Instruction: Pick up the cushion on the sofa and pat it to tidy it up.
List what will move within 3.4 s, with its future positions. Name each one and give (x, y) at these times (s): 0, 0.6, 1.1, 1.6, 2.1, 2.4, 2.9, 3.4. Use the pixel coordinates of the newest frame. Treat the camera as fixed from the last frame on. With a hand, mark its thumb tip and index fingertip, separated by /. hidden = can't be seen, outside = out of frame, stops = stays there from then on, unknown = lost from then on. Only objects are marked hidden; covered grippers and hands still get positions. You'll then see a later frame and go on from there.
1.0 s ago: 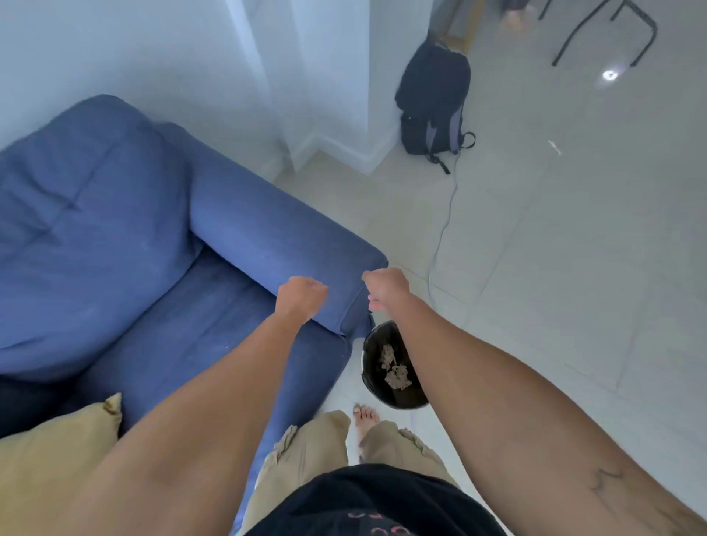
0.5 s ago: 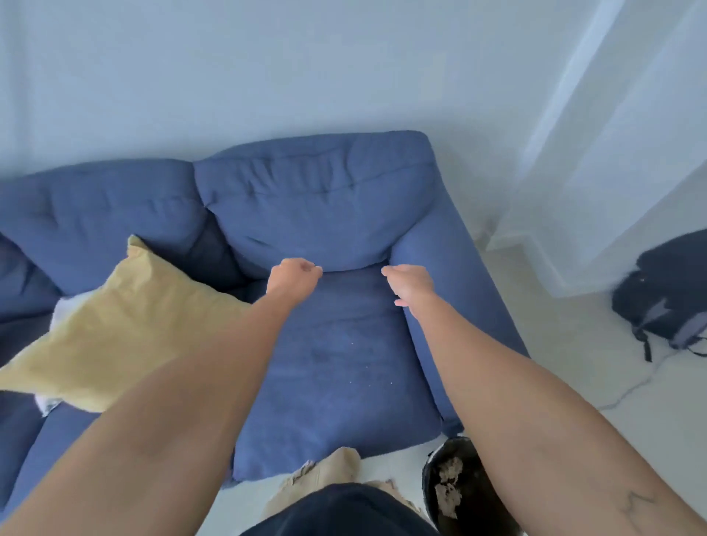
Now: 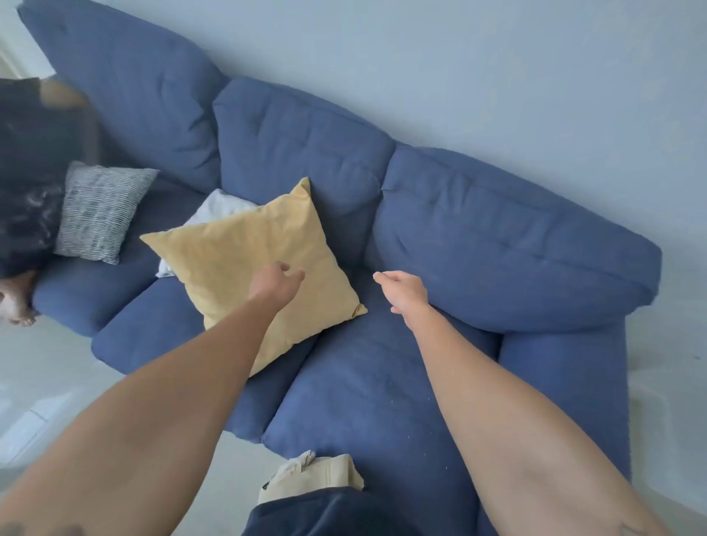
yellow square cushion: (260, 274) (254, 264) (260, 266) (264, 266) (307, 257) (375, 265) (447, 299) (452, 296)
left hand: (300, 267)/(286, 265) (191, 256)/(167, 273) (196, 243)/(181, 266) (202, 259)/(190, 273) (240, 247)/(221, 256) (322, 235)/(301, 238) (408, 253)/(391, 251) (404, 254)/(390, 250)
right hand: (380, 275)/(383, 285) (276, 211)/(302, 209) (293, 209)/(312, 211) (311, 217)/(314, 223) (379, 232)/(384, 243) (462, 260)/(462, 274) (541, 320)/(537, 333) (542, 317)/(530, 327)

